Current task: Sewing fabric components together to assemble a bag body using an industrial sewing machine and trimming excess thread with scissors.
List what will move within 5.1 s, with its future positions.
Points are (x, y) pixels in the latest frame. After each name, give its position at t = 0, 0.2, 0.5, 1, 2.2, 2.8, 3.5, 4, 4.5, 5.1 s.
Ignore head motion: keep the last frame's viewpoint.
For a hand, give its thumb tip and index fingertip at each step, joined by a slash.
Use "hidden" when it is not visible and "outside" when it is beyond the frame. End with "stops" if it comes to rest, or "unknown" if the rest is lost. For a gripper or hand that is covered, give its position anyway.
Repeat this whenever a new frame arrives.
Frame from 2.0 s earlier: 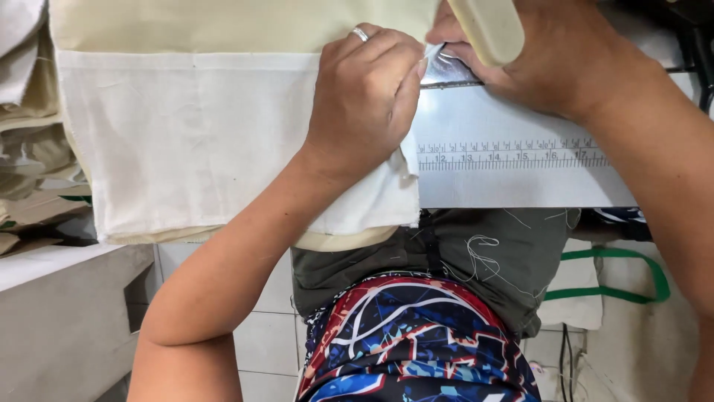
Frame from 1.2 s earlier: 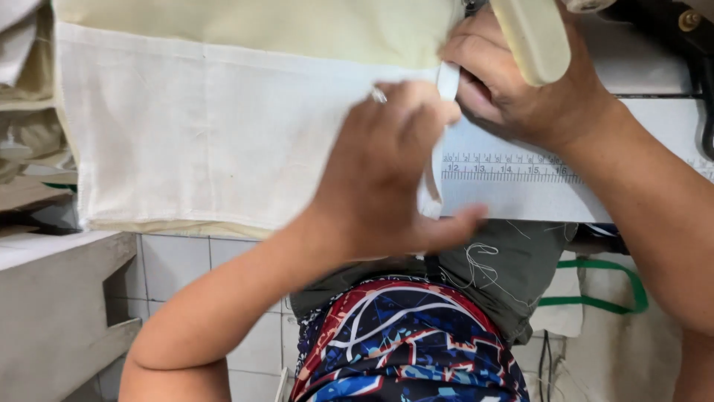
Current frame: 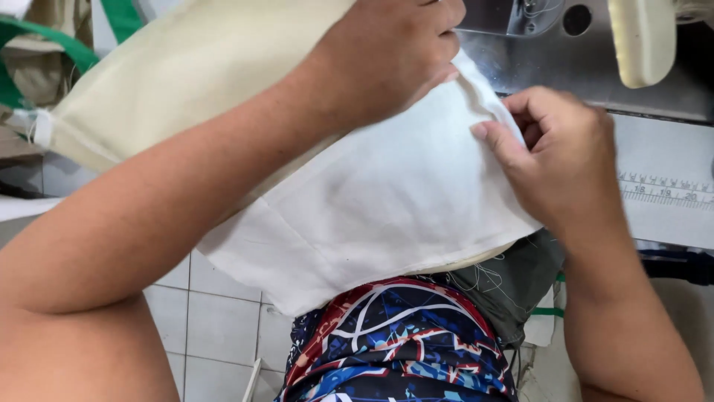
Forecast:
cream and white fabric bag with green handles: (324, 168) (326, 144) (315, 157) (330, 151) (337, 142) (339, 145) (334, 148) (323, 144) (323, 139) (322, 166)
left hand: (452, 71)/(427, 63) (454, 75)/(433, 47) (458, 78)/(456, 49) (464, 55)/(459, 61) (461, 66)/(458, 65) (458, 69)/(457, 68) unknown
right hand: (480, 125)/(496, 122) (486, 124)/(507, 137) (493, 128)/(513, 122) (498, 93)/(506, 85) (522, 104)/(515, 122) (508, 102)/(512, 113) (489, 115)/(507, 120) (497, 120)/(496, 114) (491, 117)/(480, 117) (500, 150)/(479, 135)

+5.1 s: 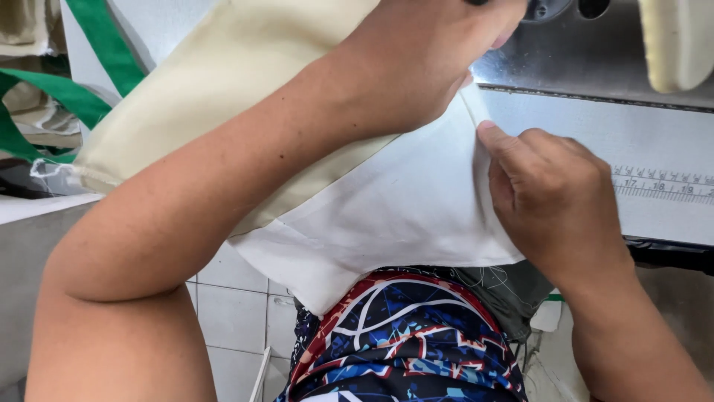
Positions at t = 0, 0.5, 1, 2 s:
cream and white fabric bag with green handles: (318, 173) (317, 129) (296, 135) (307, 33)
left hand: (449, 64)/(466, 52) (483, 102)/(469, 127) (473, 143)/(483, 92) (498, 76)/(526, 20)
right hand: (509, 150)/(486, 134) (506, 158)/(489, 151) (516, 140)/(493, 124) (540, 83)/(533, 55)

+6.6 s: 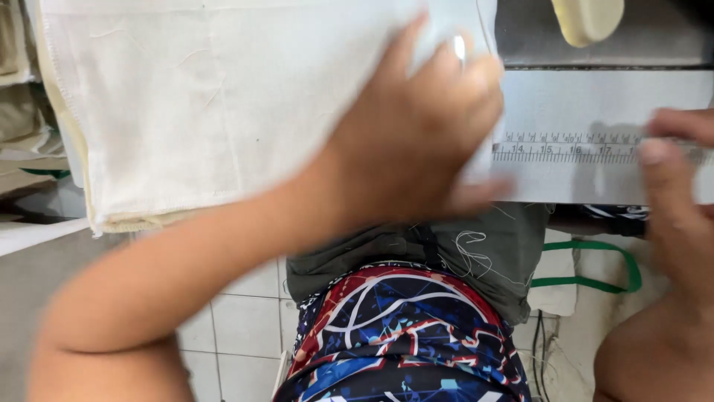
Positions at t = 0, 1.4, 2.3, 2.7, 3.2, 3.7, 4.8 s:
cream and white fabric bag with green handles: (257, 95) (257, 99) (259, 110) (256, 113) (253, 112) (252, 112) (244, 86)
left hand: (487, 154)/(466, 102) (423, 147)/(447, 125) (447, 159)/(452, 155) (453, 162)/(456, 144) (437, 160)/(446, 155) (440, 170)/(443, 161) (471, 96)/(462, 43)

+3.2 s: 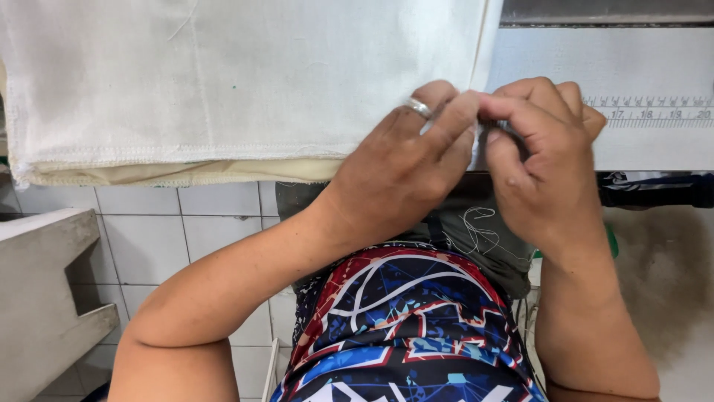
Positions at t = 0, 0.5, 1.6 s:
cream and white fabric bag with green handles: (245, 78) (245, 78) (233, 48)
left hand: (458, 128)/(464, 123) (457, 140)/(459, 131) (489, 57)/outside
right hand: (503, 133)/(469, 111) (534, 122)/(487, 107) (488, 104)/(476, 108)

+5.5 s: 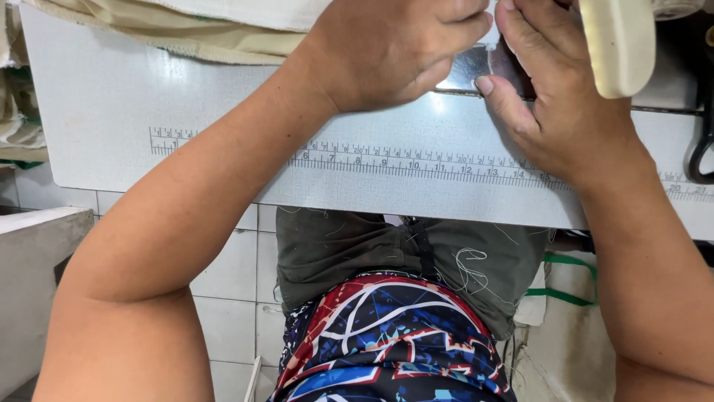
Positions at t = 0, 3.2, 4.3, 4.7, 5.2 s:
cream and white fabric bag with green handles: (212, 22) (87, 20) (87, 31) (126, 75) (145, 51)
black-handled tailor's scissors: (705, 100) (708, 45) (458, 157) (568, 165) (535, 175)
left hand: (446, 42)/(468, 29) (305, 41)/(300, 40) (303, 11)/(290, 63) (329, 210)/(321, 169) (366, 13)/(358, 45)
right hand: (484, 76)/(500, 3) (700, 141)/outside (455, 225)/(482, 232) (566, 253)/(586, 238) (537, 267)/(584, 227)

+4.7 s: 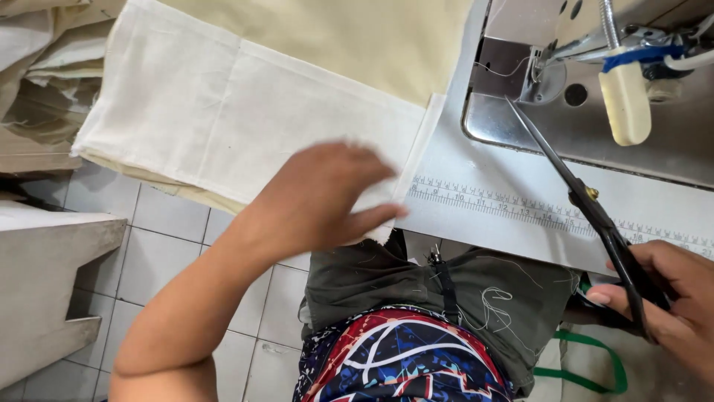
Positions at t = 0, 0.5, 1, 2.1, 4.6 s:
cream and white fabric bag with green handles: (284, 95) (285, 84) (263, 83) (250, 77) (64, 222)
black-handled tailor's scissors: (594, 210) (564, 215) (526, 166) (521, 183) hidden
left hand: (405, 212)/(398, 183) (444, 79)/(435, 99) (464, 80)/(427, 68) (438, 39)/(404, 38) unknown
right hand: (593, 287)/(611, 277) (567, 300)/(608, 268) (533, 239)/(597, 229) (521, 262)/(559, 239) (403, 28)/outside

